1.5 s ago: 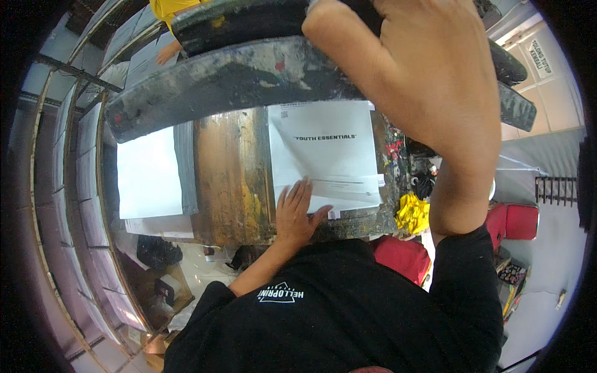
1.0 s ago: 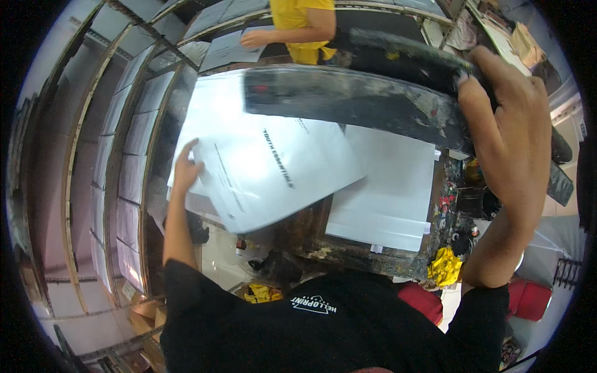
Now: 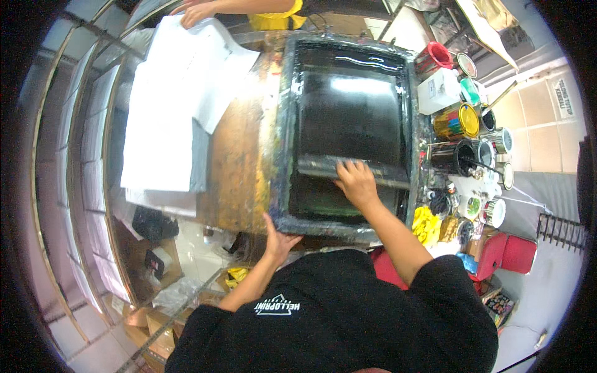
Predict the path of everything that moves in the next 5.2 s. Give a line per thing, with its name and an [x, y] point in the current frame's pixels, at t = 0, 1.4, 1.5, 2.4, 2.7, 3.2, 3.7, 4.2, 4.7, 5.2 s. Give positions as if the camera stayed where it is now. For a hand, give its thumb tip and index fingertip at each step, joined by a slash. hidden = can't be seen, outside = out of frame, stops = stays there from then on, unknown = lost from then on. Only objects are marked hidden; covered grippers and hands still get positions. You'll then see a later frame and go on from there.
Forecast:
black screen printing frame: [347, 138] [364, 118] [360, 99] [355, 50] [359, 113] [353, 136] [353, 136] [353, 136] [390, 108] [342, 6]
ink-stained squeegee: [354, 172] [415, 133] [432, 102] [434, 25] [406, 147] [349, 204] [353, 62] [360, 202] [446, 159] outside
white plastic mailer bag: [348, 155] [348, 155] [348, 155] [191, 131] [145, 164] [145, 164] [145, 164] [145, 164] hidden hidden
white plastic mailer bag: hidden hidden hidden [347, 183] [347, 183] [347, 183] [347, 183] [347, 183] [347, 183] [361, 133]
left hand: [264, 213]/[286, 213] [327, 217]/[307, 185] [330, 225]/[308, 192] [115, 148]/[110, 126] [251, 263]/[269, 183] [263, 208]/[289, 210] [253, 227]/[273, 228] [245, 225]/[270, 213] [323, 214]/[304, 184] [338, 191]/[329, 161]
right hand: [338, 181]/[339, 162] [393, 126]/[416, 100] [406, 98]/[429, 83] [436, 27]/outside [380, 152]/[413, 89] [332, 214]/[334, 195] [329, 62]/[338, 59] [328, 206]/[342, 192] [361, 149]/[397, 127] outside

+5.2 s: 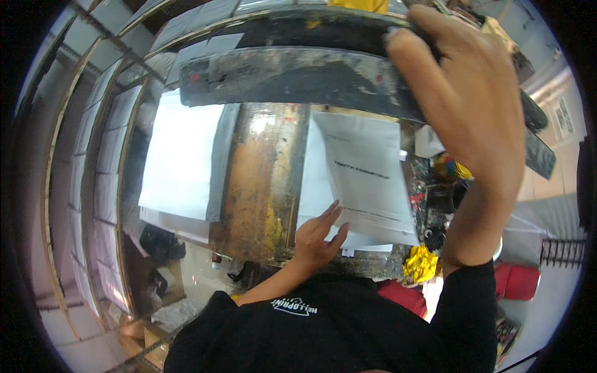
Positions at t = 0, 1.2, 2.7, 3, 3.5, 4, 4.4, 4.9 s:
black screen printing frame: [345, 65] [357, 179] [366, 157] [365, 121] [334, 68] [385, 107] [359, 184] [349, 183]
ink-stained squeegee: [406, 37] [348, 255] [404, 190] [419, 123] [436, 37] [440, 122] [358, 254] [353, 154]
white plastic mailer bag: [362, 177] [207, 153] hidden hidden hidden hidden hidden hidden
white plastic mailer bag: [315, 186] [315, 186] [315, 186] [315, 186] [316, 183] [216, 144] [210, 133] [210, 133]
left hand: [340, 229]/[333, 203] [269, 240]/[297, 245] [330, 259]/[314, 217] [337, 265]/[313, 233] [242, 216]/[237, 198] [183, 137]/[171, 127] [260, 249]/[288, 251] [265, 250]/[283, 257]
right hand: [370, 25]/[413, 43] [333, 263]/[337, 248] [370, 191]/[393, 174] [394, 123]/[422, 101] [417, 74]/[434, 69] [388, 110]/[415, 75] [340, 260]/[348, 249] [335, 161]/[339, 146]

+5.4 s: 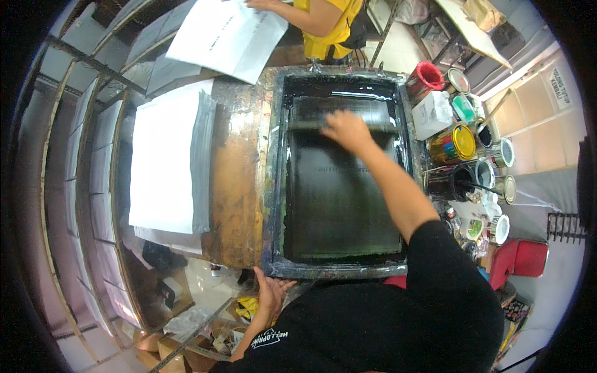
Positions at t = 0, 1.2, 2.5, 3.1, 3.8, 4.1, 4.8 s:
black screen printing frame: [340, 175] [309, 51] [342, 172] [342, 172] [348, 205] [333, 143] [303, 92]
ink-stained squeegee: [343, 127] outside [350, 236] [345, 97] [398, 213] [406, 111] [406, 54]
white plastic mailer bag: hidden [354, 168] [188, 159] [188, 159] hidden hidden hidden
white plastic mailer bag: hidden [344, 194] [344, 194] [344, 194] [344, 194] [344, 194] [191, 175]
left hand: [254, 266]/[277, 261] [329, 224]/[318, 200] [267, 249]/[292, 249] [256, 269]/[277, 267] [324, 256]/[302, 210] [336, 260]/[309, 228] [122, 193]/[116, 167]
right hand: [323, 133]/[332, 122] outside/[404, 18] [333, 245]/[334, 228] [322, 99]/[332, 92] [352, 212]/[386, 187] [374, 117]/[412, 77] [383, 66]/[400, 19]

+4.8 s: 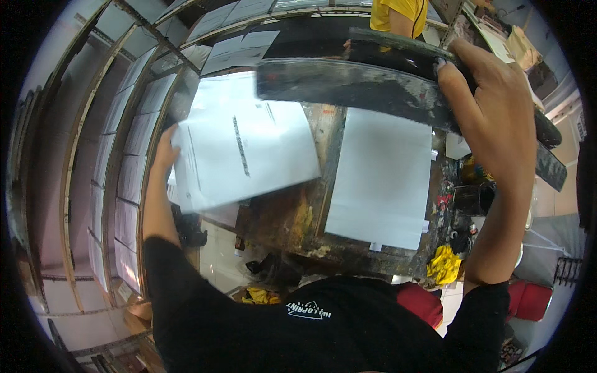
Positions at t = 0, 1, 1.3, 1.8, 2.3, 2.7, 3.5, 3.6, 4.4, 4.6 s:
black screen printing frame: [392, 84] [385, 180] [385, 180] [399, 178] [412, 108] [408, 36] [412, 132] [410, 149] [385, 177] [385, 177]
ink-stained squeegee: [457, 70] [394, 122] [395, 115] [402, 239] [462, 93] [463, 108] [464, 126] [456, 161] [393, 124] [397, 109]
white plastic mailer bag: [244, 151] [258, 112] [258, 112] [258, 112] hidden hidden hidden hidden hidden hidden
white plastic mailer bag: [382, 177] [382, 177] [382, 177] [382, 177] [382, 177] [382, 177] [252, 140] [251, 119] stops
left hand: [174, 149]/[175, 124] [295, 244]/[314, 255] [290, 246]/[312, 253] [260, 236]/[319, 234] [363, 259]/[345, 223] [362, 253]/[352, 226] [209, 130]/[199, 109] [260, 201]/[271, 158] [292, 235]/[305, 248] [287, 240]/[301, 250]
right hand: [446, 72]/[455, 51] [374, 132]/[380, 125] [376, 116]/[385, 111] [381, 239]/[398, 224] [443, 86]/[465, 88] [445, 24]/[467, 33] [439, 122]/[456, 95] [425, 159]/[446, 121] [370, 123]/[380, 118] [375, 109]/[383, 105]

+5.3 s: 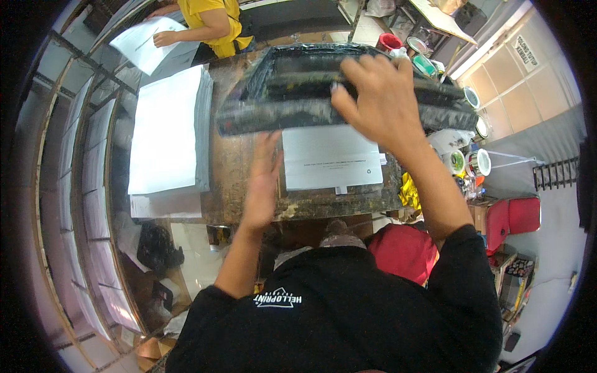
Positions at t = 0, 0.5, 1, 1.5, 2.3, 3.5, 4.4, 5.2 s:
black screen printing frame: [331, 89] [300, 10] [301, 24] [335, 125] [324, 132] [303, 17] [328, 110] [326, 131]
ink-stained squeegee: [364, 87] outside outside [347, 189] [319, 77] hidden [357, 120] [320, 89]
white plastic mailer bag: [332, 151] [325, 122] [199, 145] [198, 134] [198, 134] hidden hidden hidden
white plastic mailer bag: hidden hidden [312, 79] hidden hidden [326, 126] [179, 163] [179, 163]
left hand: [281, 181]/[284, 152] [335, 188]/[313, 163] [130, 167]/[125, 146] [258, 197]/[294, 198] [258, 217]/[282, 225] [334, 178]/[313, 152] [230, 186]/[263, 159] [259, 212]/[278, 220]
right hand: [334, 95]/[350, 80] outside outside [331, 200]/[334, 186] [304, 83]/[310, 77] outside [330, 130]/[342, 110] [302, 96]/[307, 88]

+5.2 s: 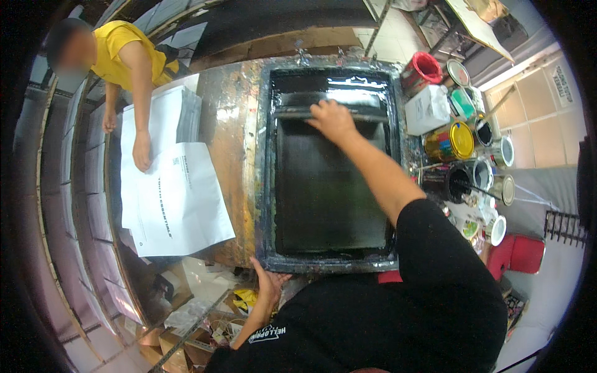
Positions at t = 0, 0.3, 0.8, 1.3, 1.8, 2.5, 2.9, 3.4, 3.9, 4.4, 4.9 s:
black screen printing frame: [331, 168] [331, 168] [335, 193] [328, 136] [300, 38] [333, 111] [328, 195] [329, 172] [329, 172] [325, 223] [323, 155]
ink-stained squeegee: [331, 115] [334, 86] [347, 263] [393, 188] outside [411, 170] [342, 251] [335, 160] [331, 98] [345, 264] [372, 197]
white plastic mailer bag: [331, 176] [331, 176] [331, 176] [331, 176] [331, 176] [171, 169] [170, 176] stops
left hand: [250, 257]/[272, 255] [244, 268]/[267, 259] [213, 275]/[264, 263] [322, 256]/[299, 226] [328, 253]/[306, 223] [124, 174]/[113, 161] [235, 263]/[275, 252] [248, 253]/[267, 257] [241, 266]/[260, 262] [199, 275]/[257, 263] [322, 260]/[299, 227]
right hand: [308, 123]/[315, 112] [310, 92]/[320, 84] [323, 268]/[337, 252] [342, 202]/[397, 148] outside/[428, 2] [358, 183]/[401, 108] [327, 255]/[334, 238] [318, 170]/[319, 153] [309, 106]/[318, 96] [319, 268]/[338, 253] [325, 206]/[386, 155]

